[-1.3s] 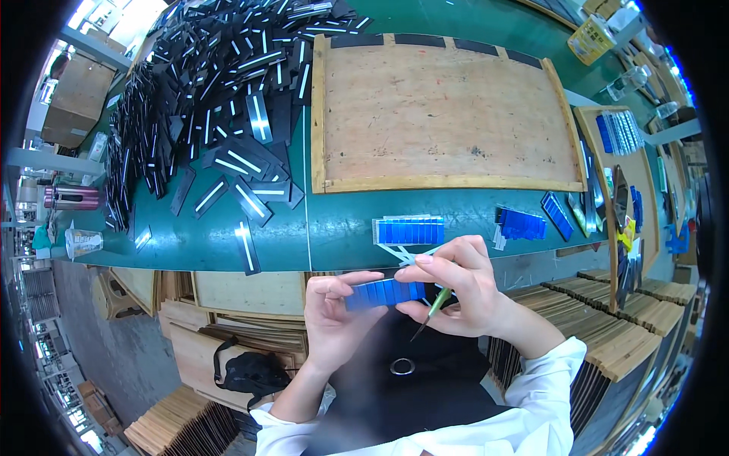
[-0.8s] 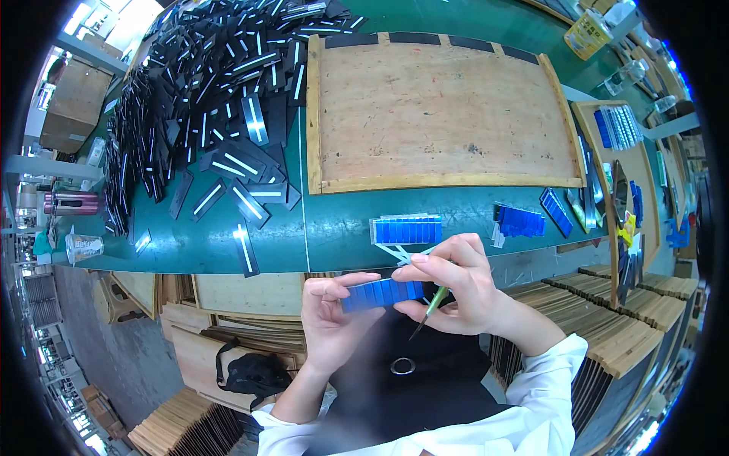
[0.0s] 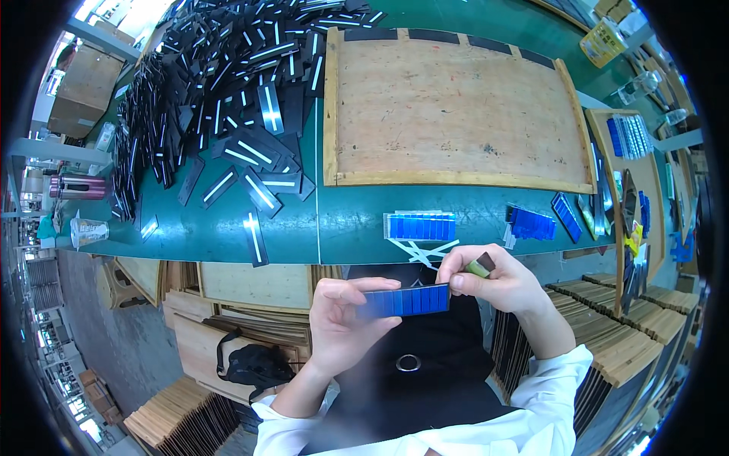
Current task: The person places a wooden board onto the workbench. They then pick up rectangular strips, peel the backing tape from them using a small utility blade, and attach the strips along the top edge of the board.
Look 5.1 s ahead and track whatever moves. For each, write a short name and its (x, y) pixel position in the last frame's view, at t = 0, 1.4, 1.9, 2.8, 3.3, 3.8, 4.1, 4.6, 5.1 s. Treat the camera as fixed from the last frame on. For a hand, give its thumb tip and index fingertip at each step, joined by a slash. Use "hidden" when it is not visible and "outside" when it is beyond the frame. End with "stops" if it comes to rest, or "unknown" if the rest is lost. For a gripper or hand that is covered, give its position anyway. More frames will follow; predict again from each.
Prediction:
green-handled utility blade: (480, 267) (477, 281) (478, 281) (458, 232) (413, 230) (416, 49) (407, 50) (433, 34) (392, 257)
blue cell strip with black backing: (404, 301) (395, 290) (399, 289) (398, 255) (337, 224) (372, 38) stops
black strip with white tape: (255, 239) (255, 239) (255, 239) (255, 239) (255, 239) (254, 234) (257, 241) (262, 243) (327, 265)
left hand: (396, 322)/(358, 296) (380, 292)/(347, 256) (357, 280)/(372, 272) (388, 278)/(390, 235) (357, 249)/(326, 214) (278, 248)/(260, 228) (271, 256)/(256, 241) (266, 251)/(256, 230) (327, 268)/(323, 255)
right hand: (450, 282)/(439, 284) (433, 288)/(435, 283) (433, 286)/(436, 280) (417, 250)/(421, 256) (381, 241)/(374, 225) (401, 51)/(405, 43) (394, 50)/(398, 40) (421, 39)/(415, 21) (379, 271)/(378, 254)

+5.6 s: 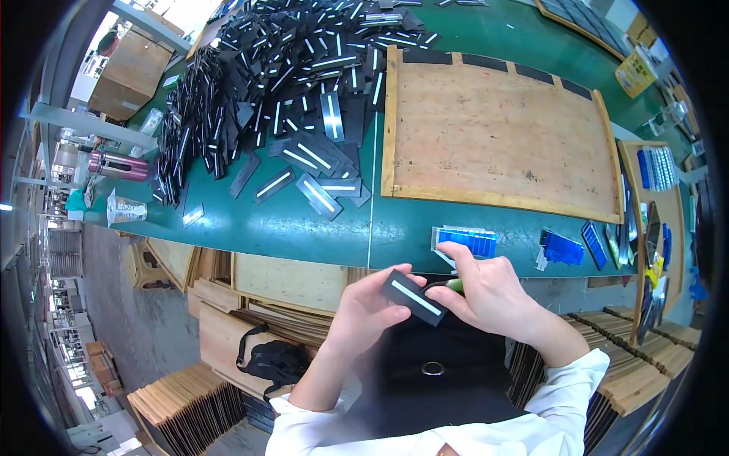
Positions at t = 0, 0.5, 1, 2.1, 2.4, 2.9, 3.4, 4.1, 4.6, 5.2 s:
green-handled utility blade: (451, 285) (487, 279) hidden (474, 309) (470, 304) (470, 304) (479, 292) (498, 283) (494, 281) (499, 285)
black strip with white tape: (415, 298) (390, 272) (406, 275) (430, 288) (429, 286) (431, 286) (436, 292) (427, 284) stops
blue solar cell strip: (468, 244) (460, 242) (466, 241) (430, 287) (428, 285) (430, 286) (436, 293) (430, 287) stops
left hand: (405, 313)/(404, 266) (387, 288)/(373, 255) (405, 292)/(387, 253) (427, 305)/(408, 259) (423, 306)/(403, 262) (421, 306)/(398, 273) (426, 319)/(406, 292) (410, 297)/(384, 262) (398, 292)/(406, 275) (394, 286)/(412, 279)
right hand: (432, 299)/(439, 260) (474, 268)/(477, 254) (478, 276)/(472, 266) (453, 300)/(463, 273) (444, 300)/(459, 264) (440, 303)/(458, 265) (442, 301)/(452, 253) (457, 293)/(463, 285) stops

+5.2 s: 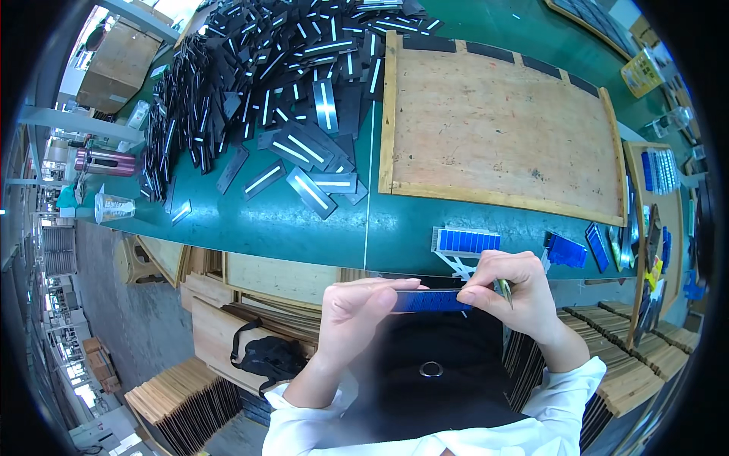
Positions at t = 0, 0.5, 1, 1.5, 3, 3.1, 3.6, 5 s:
green-handled utility blade: (503, 291) (500, 287) (496, 267) (480, 236) (522, 109) (535, 170) (446, 273) (490, 282)
black strip with white tape: (431, 300) (425, 296) (425, 282) (419, 245) (429, 50) stops
blue solar cell strip: (431, 301) (427, 296) (425, 282) (419, 245) hidden hidden hidden hidden
black strip with white tape: hidden hidden hidden hidden (348, 234) (356, 247) (404, 282) (454, 298)
black strip with white tape: (263, 179) (263, 179) (263, 179) (263, 179) (294, 237) stops
black strip with white tape: (333, 184) (333, 184) (333, 184) (333, 184) (369, 223) (364, 228) stops
left hand: (394, 292)/(412, 283) (424, 297)/(437, 282) (432, 292)/(426, 249) (414, 258)/(410, 220) (367, 277)/(358, 241) (358, 279)/(362, 256) (394, 302)/(389, 272) (456, 315)/(457, 284)
right hand: (458, 299)/(465, 294) (455, 293)/(460, 293) (455, 277)/(459, 279) (441, 277)/(433, 246) (515, 117)/(503, 101) (526, 173)/(509, 153) (423, 293)/(431, 296) (477, 267)/(482, 241)

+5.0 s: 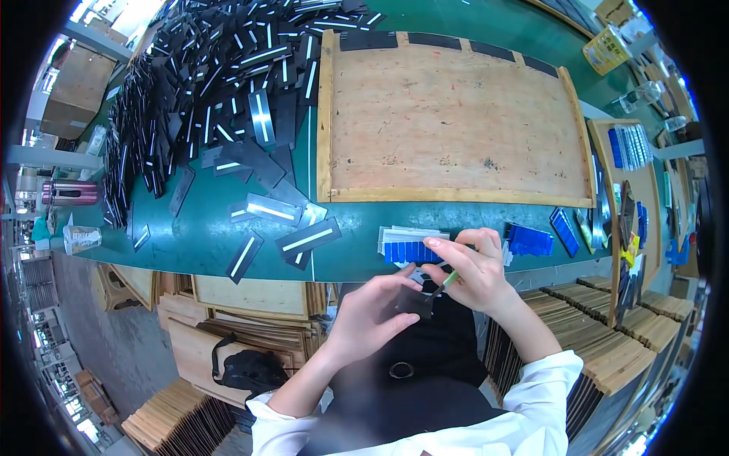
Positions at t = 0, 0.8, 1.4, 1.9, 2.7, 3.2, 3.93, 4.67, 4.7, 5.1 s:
green-handled utility blade: (447, 282) (441, 277) (451, 271) (440, 326) (434, 316) (432, 318) (430, 321) (460, 286) (460, 286) (462, 293)
black strip with white tape: (410, 301) (402, 304) (366, 307) (379, 291) (385, 304) (381, 306) (381, 314) (384, 311) stops
blue solar cell strip: (412, 252) (413, 252) (416, 251) (388, 308) (384, 304) (381, 304) (381, 313) stops
left hand: (414, 319)/(412, 286) (398, 306)/(409, 292) (377, 316)/(368, 283) (381, 311)/(351, 262) (385, 316)/(354, 267) (377, 320)/(348, 287) (377, 330)/(349, 305) (380, 333)/(346, 293) (376, 330)/(343, 289) (350, 304)/(365, 293)
right hand: (432, 266)/(431, 241) (420, 263)/(424, 233) (431, 264)/(437, 229) (413, 308)/(422, 297) (408, 308)/(417, 281) unknown

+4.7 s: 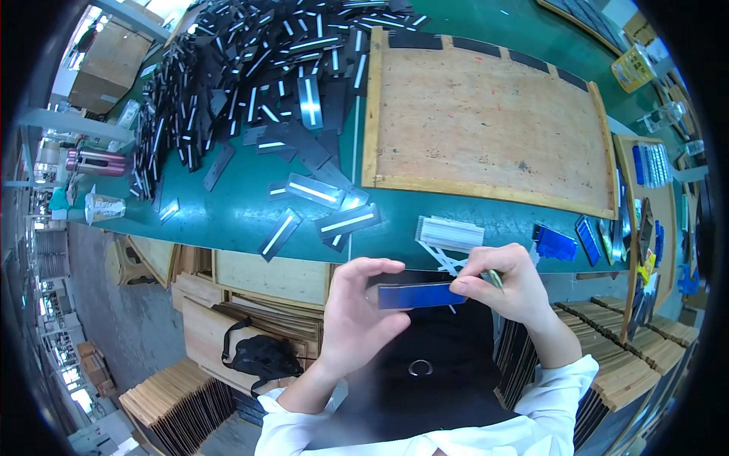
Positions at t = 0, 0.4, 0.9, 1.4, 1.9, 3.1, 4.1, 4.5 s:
green-handled utility blade: (493, 278) (495, 284) (488, 280) (477, 239) (447, 218) (520, 104) (626, 164) (628, 162)
black strip with white tape: (421, 294) (425, 292) (408, 289) (426, 252) (374, 213) (410, 47) stops
blue solar cell strip: (421, 296) (424, 293) (410, 290) (425, 253) hidden hidden hidden hidden
left hand: (410, 315)/(383, 271) (387, 288)/(402, 278) (426, 299)/(428, 278) (412, 270)/(423, 232) (392, 234)/(358, 187) (296, 223)/(289, 210) (330, 201)/(324, 184) (330, 204)/(326, 188)
right hand: (454, 289)/(458, 289) (450, 291)/(458, 287) (442, 285)/(447, 280) (439, 250)/(439, 251) (414, 224)/(413, 208) (528, 102)/(530, 92) (629, 165)/(633, 167) (630, 164)/(633, 164)

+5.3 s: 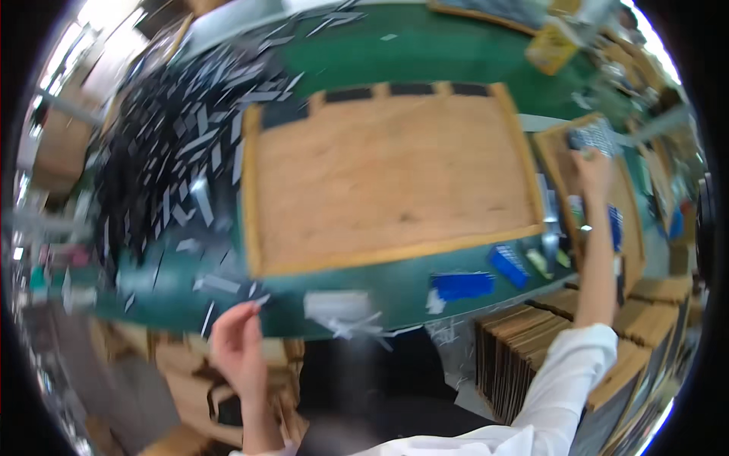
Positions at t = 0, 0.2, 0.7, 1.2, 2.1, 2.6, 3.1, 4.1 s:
green-handled utility blade: (536, 210) (526, 231) (482, 302) (393, 332) (399, 328) (397, 326) (366, 318) (360, 326)
stack of translucent white sheets: (337, 304) (337, 304) (366, 357) (283, 300) (283, 300) (283, 300) (337, 318) (338, 310)
stack of blue solar cell strips: (587, 141) (597, 158) (442, 291) (362, 318) (372, 314) (367, 317) (335, 331) (333, 325)
left hand: (254, 319)/(249, 309) (310, 332)/(303, 313) (348, 370)/(342, 358) (366, 363)/(342, 348) (400, 366)/(376, 342) (330, 350)/(317, 353) (330, 332)/(307, 298) (332, 329)/(314, 302)
right hand: (575, 153)/(584, 153) (585, 160)/(593, 154) (457, 302)/(455, 287) (386, 324)/(377, 314) (390, 325)/(381, 309) (388, 324)/(381, 311) (360, 339)/(356, 320) (354, 331)/(337, 300)

